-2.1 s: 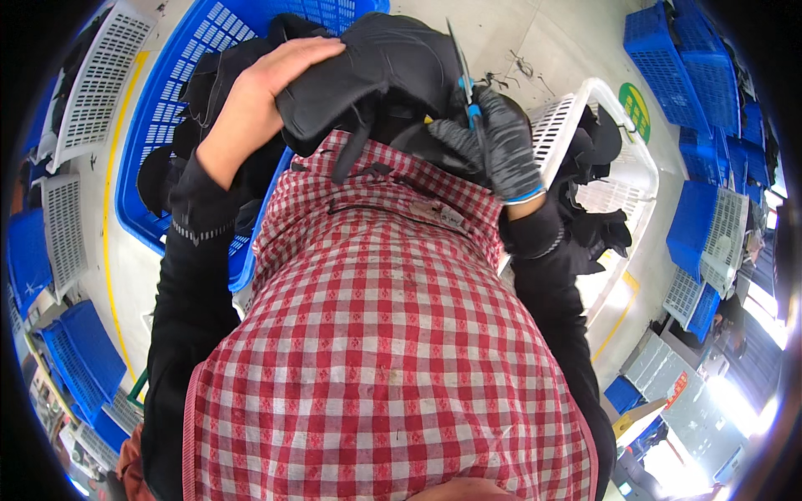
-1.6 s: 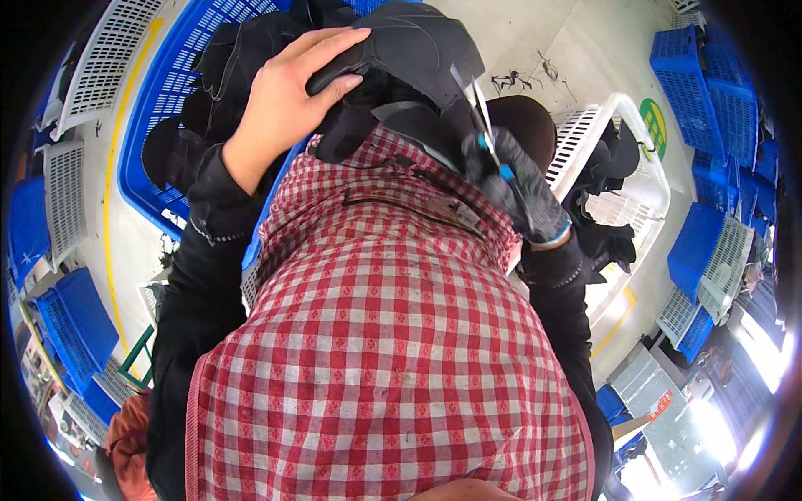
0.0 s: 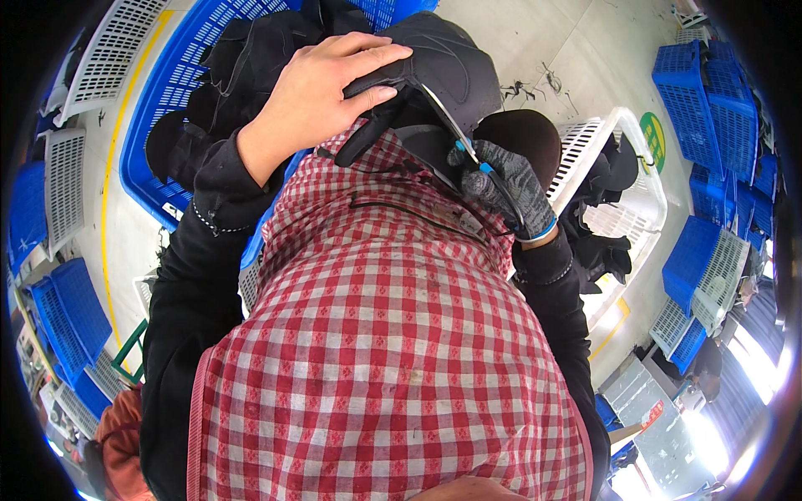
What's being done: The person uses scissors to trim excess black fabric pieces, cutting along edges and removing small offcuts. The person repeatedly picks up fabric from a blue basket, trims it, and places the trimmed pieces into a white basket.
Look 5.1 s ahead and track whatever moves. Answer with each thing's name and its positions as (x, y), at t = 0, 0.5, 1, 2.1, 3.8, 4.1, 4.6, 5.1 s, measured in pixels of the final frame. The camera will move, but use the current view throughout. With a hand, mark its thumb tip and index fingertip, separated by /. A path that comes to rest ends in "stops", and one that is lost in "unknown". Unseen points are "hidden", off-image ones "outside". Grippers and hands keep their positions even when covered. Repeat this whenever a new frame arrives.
blue-handled scissors: (469, 148) (468, 146) (463, 143) (462, 156) (558, 93) (585, 83) (534, 133) (519, 164)
black fabric shoe upper: (426, 75) (428, 74) (425, 75) (424, 84) (474, 84) (507, 130) (480, 81) (497, 87)
left hand: (385, 89)/(410, 55) (391, 97)/(411, 58) (384, 100)/(401, 61) (379, 118)/(391, 92) (434, 105)/(446, 85) (508, 128)/(522, 87) (462, 110)/(487, 58) (490, 142)/(505, 115)
right hand: (462, 181)/(454, 156) (458, 180)/(462, 145) (463, 173)/(449, 153) (465, 188)/(452, 175) (516, 104)/(528, 78) (546, 100)/(563, 60) (500, 169)/(515, 128) (504, 192)/(491, 162)

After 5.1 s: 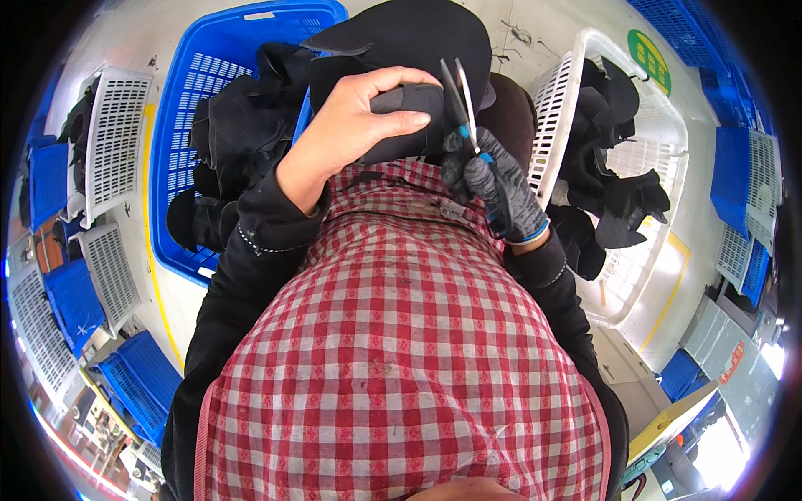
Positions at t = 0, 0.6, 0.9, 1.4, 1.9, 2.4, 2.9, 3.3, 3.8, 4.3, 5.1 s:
blue-handled scissors: (471, 133) (460, 145) (452, 149) (471, 140) (446, 139) (447, 140) (449, 137) (450, 135) (478, 138) (479, 154) (498, 148)
black fabric shoe upper: (407, 69) (417, 72) (418, 72) (406, 76) (410, 75) (412, 78) (410, 74) (414, 77) (434, 84) (434, 99) (439, 110)
left hand: (424, 124)/(432, 91) (420, 107)/(421, 88) (406, 111)/(409, 96) (399, 103)/(404, 89) (395, 108)/(400, 93) (397, 109)/(403, 92) (401, 109)/(407, 93) (400, 108)/(406, 91) (419, 91)/(412, 66) (424, 114)/(410, 91) (428, 110)/(430, 89)
right hand: (461, 167)/(447, 142) (449, 169)/(438, 152) (438, 179)/(430, 161) (443, 181)/(469, 134) (428, 171)/(457, 130) (431, 173)/(453, 130) (433, 169)/(459, 125) (436, 167)/(455, 123) (472, 170)/(449, 143) (483, 176)/(456, 160) (495, 186)/(482, 143)

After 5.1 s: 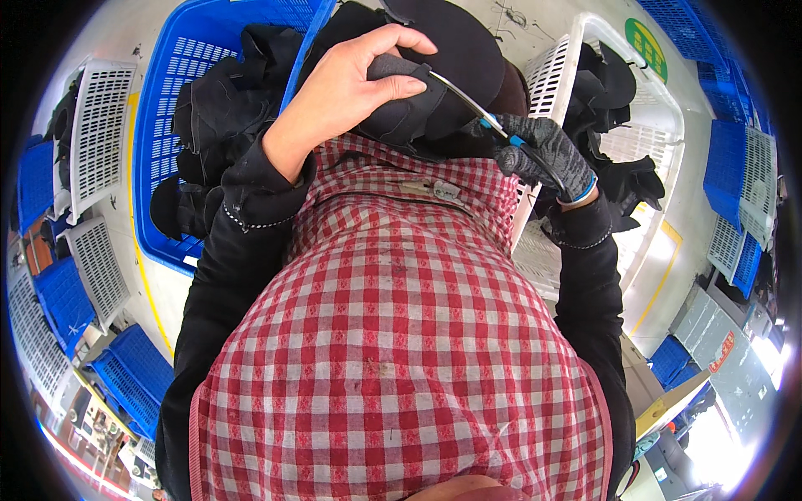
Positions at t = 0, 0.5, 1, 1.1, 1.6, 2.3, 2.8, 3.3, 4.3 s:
blue-handled scissors: (496, 127) (491, 128) (497, 129) (497, 126) (494, 122) (525, 86) (510, 95) (461, 113) (421, 90)
black fabric shoe upper: (436, 85) (436, 84) (436, 83) (437, 83) (439, 75) (439, 78) (370, 59) (377, 59) (299, 110)
left hand: (425, 84)/(427, 63) (421, 88)/(426, 67) (419, 87)/(418, 71) (420, 88)/(419, 71) (418, 90)/(413, 80) (408, 81)/(408, 70) (303, 37)/(310, 24) (297, 32)/(300, 25) (304, 93)/(316, 94)
right hand: (494, 165)/(478, 122) (507, 152)/(471, 135) (495, 166)/(481, 128) (492, 164)/(485, 117) (491, 152)/(483, 111) (517, 96)/(497, 93) (490, 102)/(480, 103) (442, 109)/(440, 100) (380, 140)/(389, 94)

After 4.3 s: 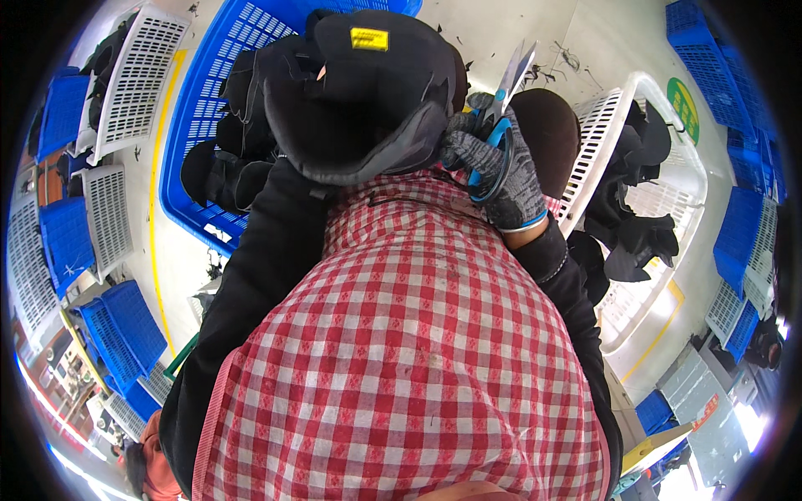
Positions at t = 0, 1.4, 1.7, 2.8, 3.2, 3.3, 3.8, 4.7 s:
blue-handled scissors: (500, 105) (553, 126) (597, 145) (669, 184) (603, 123) (564, 90) (476, 17) (406, 54)
black fabric shoe upper: (363, 98) (415, 89) (253, 60) (189, 135) stops
black fabric shoe upper: (639, 142) (639, 142) (639, 142) (672, 150) (575, 10) outside (346, 87) (340, 70)
left hand: (380, 81)/(390, 85) outside (165, 40)/(167, 29) (505, 85)/(525, 53) (523, 60)/(513, 34) (457, 21)/outside (376, 42)/(382, 23) (282, 72)/(274, 39)
right hand: (458, 139)/(468, 102) (504, 143)/(517, 110) (565, 168)/(575, 139) (662, 171)/(667, 165) (590, 107)/(599, 87) (550, 81)/(566, 64) (439, 38)/(451, 14) (370, 77)/(383, 42)

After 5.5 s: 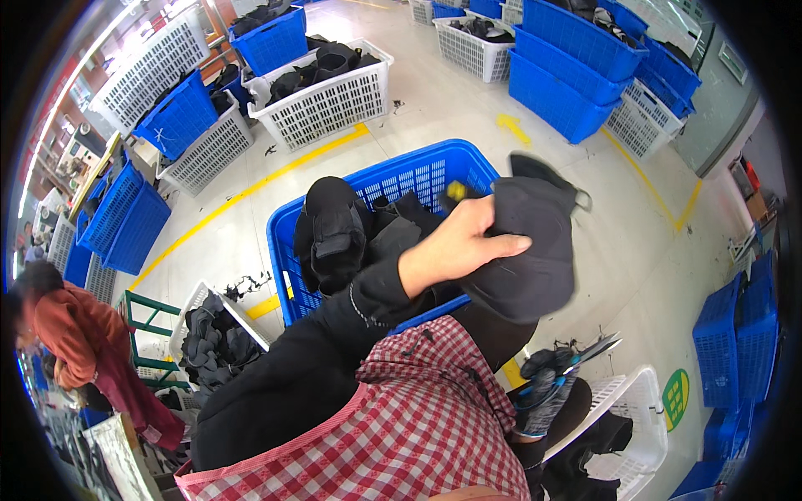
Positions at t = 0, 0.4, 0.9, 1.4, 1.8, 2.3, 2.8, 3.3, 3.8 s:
blue-handled scissors: (570, 364) (568, 359) (555, 363) (547, 377) (551, 381) (512, 397) (508, 394) (508, 393) (502, 393)
black fabric shoe upper: (526, 244) (520, 304) (524, 323) (522, 333) (523, 339) (514, 337) (510, 342) stops
left hand: (524, 257)/(525, 230) (512, 352)/(527, 342) (511, 300)/(526, 264) (518, 311)/(519, 275) (509, 325)/(514, 285) (509, 313)/(529, 270) (509, 319)/(527, 272) (509, 322)/(529, 276) (514, 309)/(528, 279)
right hand: (540, 368)/(553, 353) (524, 367)/(551, 347) (516, 374)/(548, 348) (512, 384)/(541, 363) (515, 387)/(544, 368) (496, 408)/(502, 392) (490, 407)/(500, 388) (495, 406)/(506, 387) (486, 404)/(497, 389)

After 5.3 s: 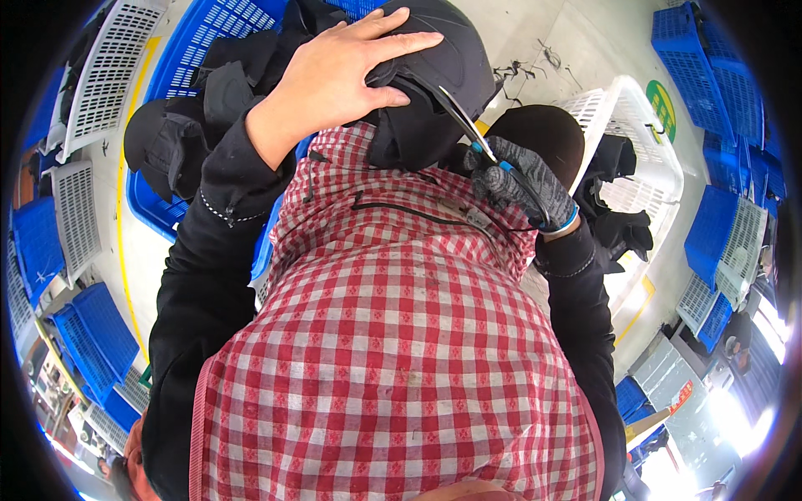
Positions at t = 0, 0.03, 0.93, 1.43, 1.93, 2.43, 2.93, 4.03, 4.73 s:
left hand: (402, 97)/(444, 33) (402, 97)/(444, 33) (419, 97)/(459, 60) (368, 106)/(442, 70) (362, 98)/(432, 63) (362, 97)/(433, 61) (366, 94)/(438, 63) (351, 100)/(382, 77) (356, 99)/(388, 78)
right hand: (479, 177)/(469, 164) (479, 176)/(469, 163) (489, 170)/(479, 153) (494, 189)/(484, 163) (486, 177)/(479, 146) (491, 168)/(478, 155) (489, 164)/(475, 153) (473, 172)/(463, 165) (497, 156)/(472, 168)

